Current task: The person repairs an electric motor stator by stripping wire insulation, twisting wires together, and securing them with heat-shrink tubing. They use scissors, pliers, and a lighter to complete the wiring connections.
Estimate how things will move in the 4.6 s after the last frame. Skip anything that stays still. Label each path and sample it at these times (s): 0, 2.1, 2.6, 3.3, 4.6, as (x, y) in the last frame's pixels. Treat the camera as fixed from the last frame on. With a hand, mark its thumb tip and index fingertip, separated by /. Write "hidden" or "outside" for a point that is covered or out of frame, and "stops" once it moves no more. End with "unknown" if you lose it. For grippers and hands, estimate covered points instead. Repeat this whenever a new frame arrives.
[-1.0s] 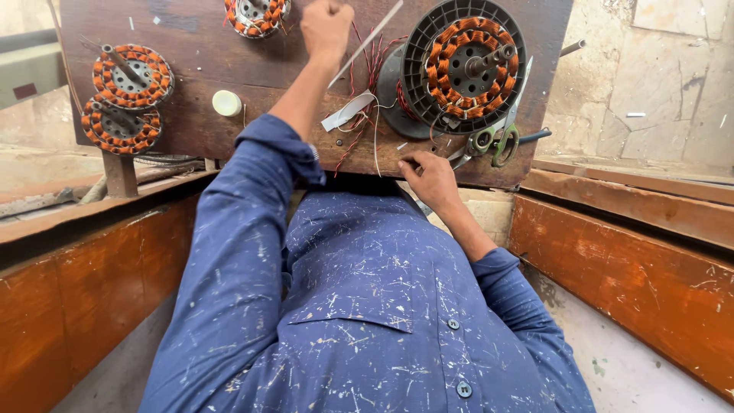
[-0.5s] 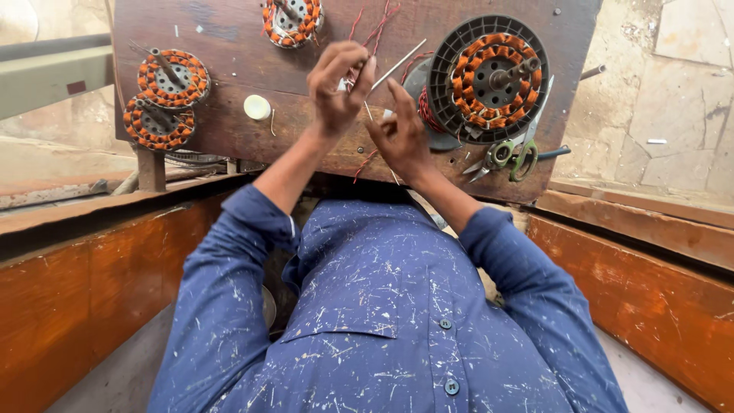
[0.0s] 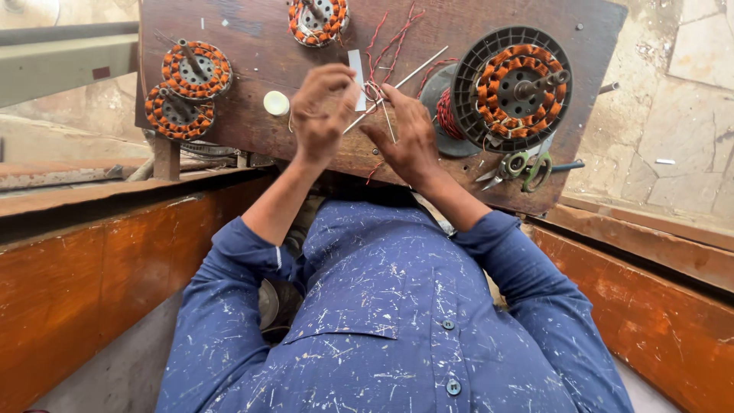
long white sleeving tube: (384, 98) (375, 113) stops
black lead wire: hidden (531, 271) (517, 284) (464, 145) hidden
left hand: (352, 87)/(353, 84) outside/(456, 407) outside/(472, 412) (494, 175)/(498, 165) (477, 168)/(507, 153)
right hand: (369, 126)/(391, 96) (411, 147)/(405, 141) (508, 166)/(511, 141) (512, 160)/(564, 134) (509, 166)/(515, 162)

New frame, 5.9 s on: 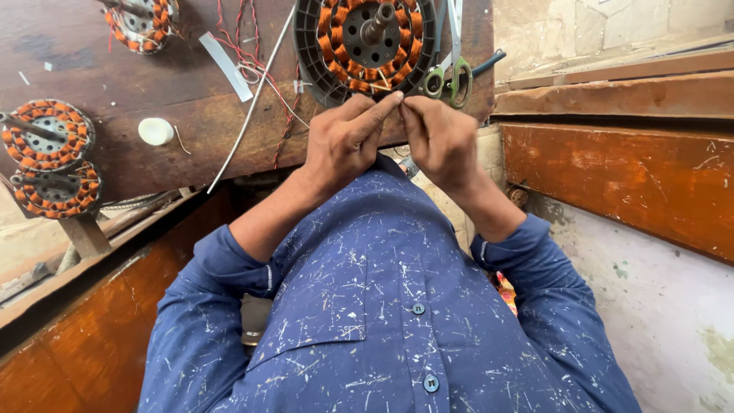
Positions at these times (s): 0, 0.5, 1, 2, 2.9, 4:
left hand: (376, 122)/(399, 94) (388, 117)/(397, 96) (377, 122)/(394, 96) (370, 111)/(374, 100) (379, 121)/(383, 96) (375, 136)/(385, 103)
right hand: (407, 108)/(412, 103) (409, 108)/(405, 117) (409, 110)/(408, 97) (389, 113)/(386, 108) (400, 114)/(407, 101) (379, 111)/(381, 95)

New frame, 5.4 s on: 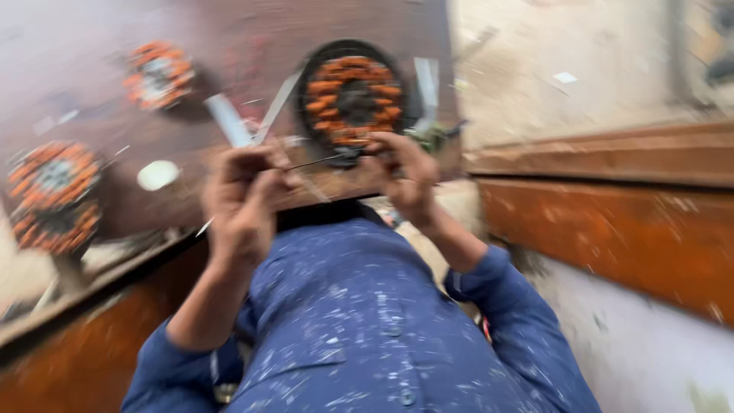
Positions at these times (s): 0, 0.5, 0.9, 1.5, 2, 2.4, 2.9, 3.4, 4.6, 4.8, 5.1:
black lead wire: (321, 161) (287, 154) (309, 145) (365, 204) (369, 205) (352, 235) (315, 301) hidden hidden hidden hidden
red lead wire: (239, 78) (239, 78) (239, 78) (239, 78) (224, 73) (237, 126) (276, 279) (275, 299) hidden hidden hidden
copper-wound motor stator: (353, 101) (353, 101) (353, 101) (353, 101) (353, 101) (353, 101) (353, 101) (352, 111) (359, 115) (362, 127) (361, 119)
left hand: (271, 174)/(262, 159) (269, 159)/(281, 146) (289, 126)/(282, 133) (256, 84)/(246, 89) (245, 87)/(246, 96) (321, 178)/(319, 178) outside outside (298, 184)/(300, 182) (333, 192)/(335, 189) (349, 187)/(350, 182)
right hand: (369, 158)/(374, 139) (382, 155)/(381, 149) (392, 141)/(385, 159) (391, 179)/(386, 192) (396, 183)/(390, 191) (336, 187)/(327, 167) (391, 158)/(384, 156) (399, 141)/(410, 111) (369, 216)/(353, 200) (362, 185)/(355, 156) (386, 185)/(397, 167)

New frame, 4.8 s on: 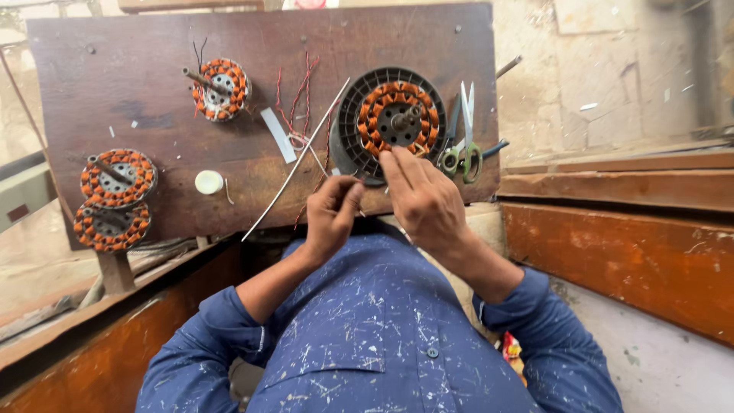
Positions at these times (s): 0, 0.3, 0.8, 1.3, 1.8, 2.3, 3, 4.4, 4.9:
red lead wire: hidden hidden (321, 188) (322, 182) (322, 181) (325, 182) (326, 178) (333, 164) hidden
left hand: (359, 187)/(360, 185) (376, 183)/(378, 178) (406, 194)/(410, 176) (392, 192)/(409, 170) (392, 195)/(409, 175) (391, 197)/(406, 177) (391, 199)/(407, 178) (397, 201)/(412, 188) (405, 200)/(414, 191)
right hand: (394, 180)/(390, 150) (417, 181)/(431, 163) (411, 195)/(433, 173) (418, 183)/(419, 183) (415, 186)/(415, 190) (417, 185)/(420, 184) (414, 187)/(418, 181) (422, 197)/(424, 189) (418, 197)/(421, 194)

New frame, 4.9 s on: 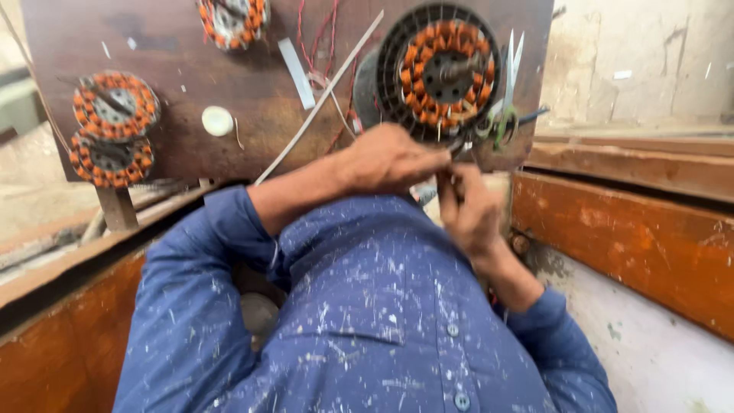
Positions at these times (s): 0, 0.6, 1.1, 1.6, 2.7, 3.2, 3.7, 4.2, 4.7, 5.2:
red lead wire: hidden hidden (355, 153) (349, 154) (366, 102) (365, 110) (412, 105) stops
red lead wire: (323, 20) (323, 20) (323, 20) (323, 20) (323, 20) (323, 20) (323, 20) (323, 20) (323, 11) outside
left hand: (431, 170)/(443, 162) (422, 165)/(443, 148) (421, 162)/(428, 148) (416, 163)/(428, 148) (310, 105)/(315, 87) (317, 84)/(321, 101) (305, 43)/(295, 51) outside outside outside
right hand: (447, 169)/(451, 166) (493, 133)/(493, 135) (435, 162)/(453, 150) (434, 163)/(449, 149) (435, 145)/(448, 133) (442, 139)/(433, 145) (473, 168)/(454, 175) (473, 177)/(463, 180) (451, 170)/(445, 173) (435, 173)/(431, 176)

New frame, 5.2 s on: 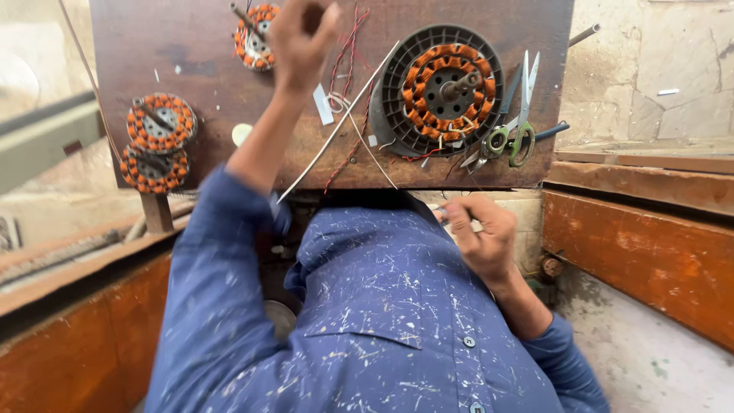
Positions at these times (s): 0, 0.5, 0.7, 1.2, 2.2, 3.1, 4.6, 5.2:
red lead wire: (337, 63) (364, 226) (275, 136) (443, 293) (412, 177) (360, 148) (365, 148) (367, 135)
left hand: (333, 16)/(326, 15) (290, 104)/(291, 95) (167, 102)/(159, 69) (372, 375)/(376, 375) (390, 152)/(398, 155) (425, 161)/(440, 146) (425, 163)/(441, 147) (433, 161)/(443, 145)
right hand: (448, 203)/(445, 205) (301, 119)/(292, 96) (309, 159)/(302, 147) (425, 157)/(428, 146) (461, 145)/(463, 138) (451, 155)/(445, 163) (453, 152)/(455, 149) (454, 157)/(445, 167)

